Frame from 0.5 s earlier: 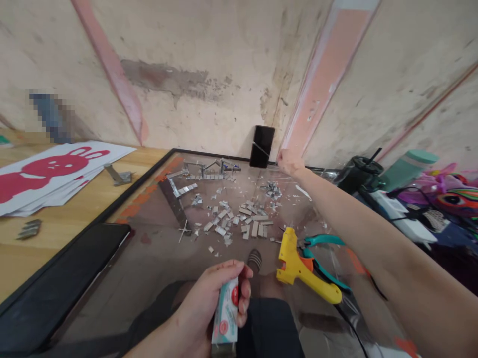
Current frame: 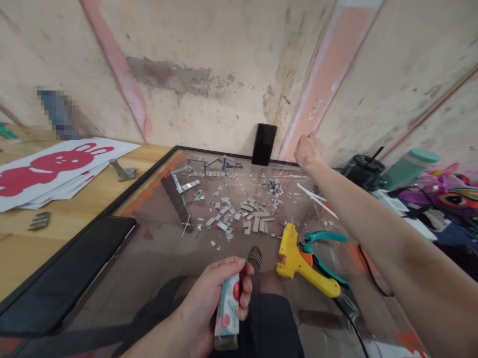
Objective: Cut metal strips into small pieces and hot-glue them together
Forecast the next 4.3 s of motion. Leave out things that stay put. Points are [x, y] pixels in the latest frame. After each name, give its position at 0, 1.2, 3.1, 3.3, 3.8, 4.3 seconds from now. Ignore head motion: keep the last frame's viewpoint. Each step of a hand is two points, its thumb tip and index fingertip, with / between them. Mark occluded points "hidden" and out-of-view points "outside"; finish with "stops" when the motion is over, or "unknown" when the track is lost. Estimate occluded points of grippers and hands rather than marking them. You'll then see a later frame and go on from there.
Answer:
small staple box: [228, 309] [224, 266] hidden hidden hidden hidden
left hand: [245, 261]/[251, 271] [233, 226]/[240, 236] [219, 278]/[224, 267] [249, 265]/[245, 245] [238, 271]/[234, 262] [234, 268]/[232, 264]
right hand: [296, 144]/[299, 141] [233, 244]/[235, 245] [297, 194]/[296, 197] [310, 212]/[308, 215] [307, 237]/[303, 237] [290, 227]/[288, 228]

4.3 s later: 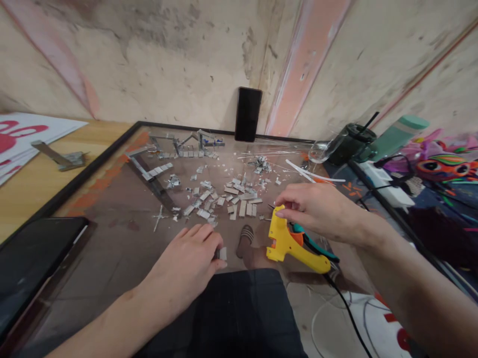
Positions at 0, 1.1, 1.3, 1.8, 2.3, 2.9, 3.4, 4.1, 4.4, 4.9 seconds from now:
metal staple strip: hidden hidden hidden [232, 197] [225, 246] [212, 233] [207, 230] [200, 226] [196, 224] [196, 224]
left hand: [219, 259]/[217, 255] [235, 291]/[227, 280] [234, 286]/[227, 278] [221, 253]/[223, 242] [225, 253]/[224, 254] [209, 238]/[208, 235] [210, 228]/[208, 215] [206, 237]/[206, 232] [215, 257]/[222, 255] [229, 262]/[229, 243]
right hand: [279, 210]/[277, 211] [240, 200]/[236, 201] [240, 194]/[240, 196] [234, 195]/[237, 196] [228, 248]/[232, 253] [234, 191]/[234, 194] [224, 196]/[230, 198] [245, 235]/[247, 241] [249, 267]/[252, 272] [248, 243]/[249, 246]

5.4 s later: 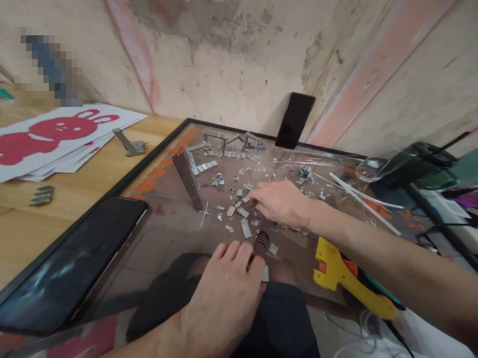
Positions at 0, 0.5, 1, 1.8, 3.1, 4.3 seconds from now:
yellow hot glue gun: [335, 268] [335, 268] [335, 268] [335, 268] outside outside
short staple piece: hidden hidden hidden [269, 256] [278, 264] [293, 293]
left hand: [257, 276]/[258, 274] [255, 279]/[256, 277] [253, 278]/[256, 274] [264, 263]/[266, 255] [280, 282]/[275, 260] [296, 309]/[294, 286]
right hand: [260, 203]/[256, 206] [245, 194]/[244, 194] [234, 212]/[231, 209] [277, 246]/[277, 264] [468, 308]/[408, 251] outside

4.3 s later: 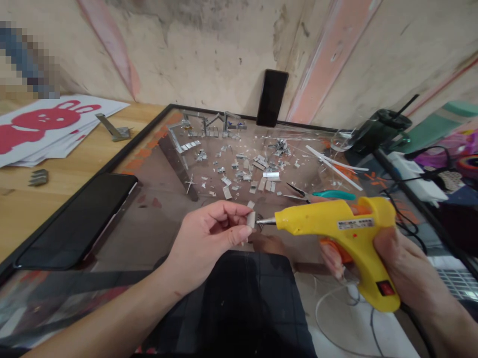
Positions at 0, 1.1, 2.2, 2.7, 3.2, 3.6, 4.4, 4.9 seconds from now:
right hand: [382, 231]/[342, 264] [380, 239]/[339, 255] [390, 244]/[343, 268] [384, 239]/[342, 260] [388, 243]/[344, 262] [384, 244]/[342, 266] [380, 238]/[343, 267] [381, 246]/[324, 254]

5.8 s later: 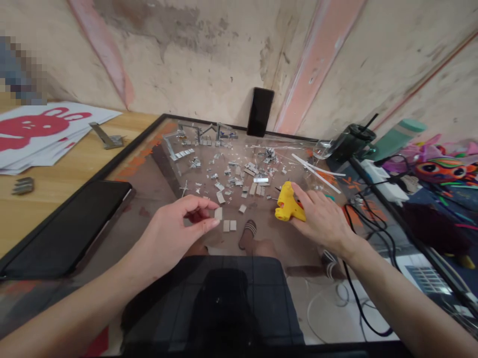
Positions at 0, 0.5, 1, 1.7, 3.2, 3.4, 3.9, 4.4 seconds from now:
short staple piece: [218, 214] [220, 225] stops
left hand: [218, 217]/[217, 210] [219, 226]/[221, 222] [217, 228]/[221, 225] [218, 228]/[218, 228] [215, 227]/[215, 231] [215, 227]/[216, 231] [214, 230]/[216, 224] [219, 230]/[218, 225]
right hand: [292, 214]/[294, 185] [291, 218]/[290, 203] [237, 233]/[238, 229] [237, 231]/[236, 229] [236, 232]/[239, 234] [236, 234]/[238, 235] [236, 232]/[237, 226] [235, 231]/[236, 228]

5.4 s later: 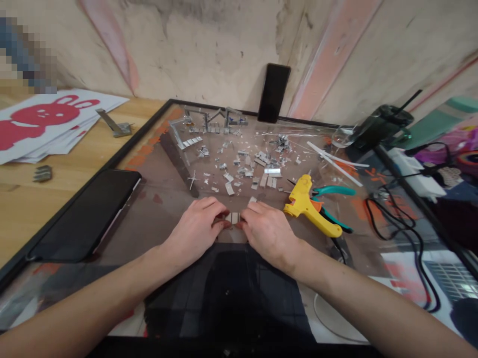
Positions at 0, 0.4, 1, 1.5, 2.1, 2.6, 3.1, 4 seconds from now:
joined pair of staple pieces: [236, 218] [236, 217] [237, 213] [235, 218] [223, 217] stops
short staple piece: [229, 217] [228, 217] [228, 213] [225, 215] [220, 217] [220, 217] hidden hidden
metal staple strip: hidden hidden hidden hidden [226, 175] [218, 181] [218, 210] [223, 226]
left hand: [225, 217]/[228, 219] [226, 217]/[225, 218] [222, 214]/[219, 208] [219, 209]/[202, 227] [223, 223]/[221, 233] [210, 206]/[213, 200] [212, 209]/[213, 215] [226, 226]/[218, 231]
right hand: [244, 220]/[244, 224] [240, 222]/[242, 223] [243, 219]/[244, 215] [245, 218]/[246, 219] [227, 173]/[232, 176] [215, 176]/[222, 187] [220, 202]/[224, 218] [217, 227]/[227, 227]

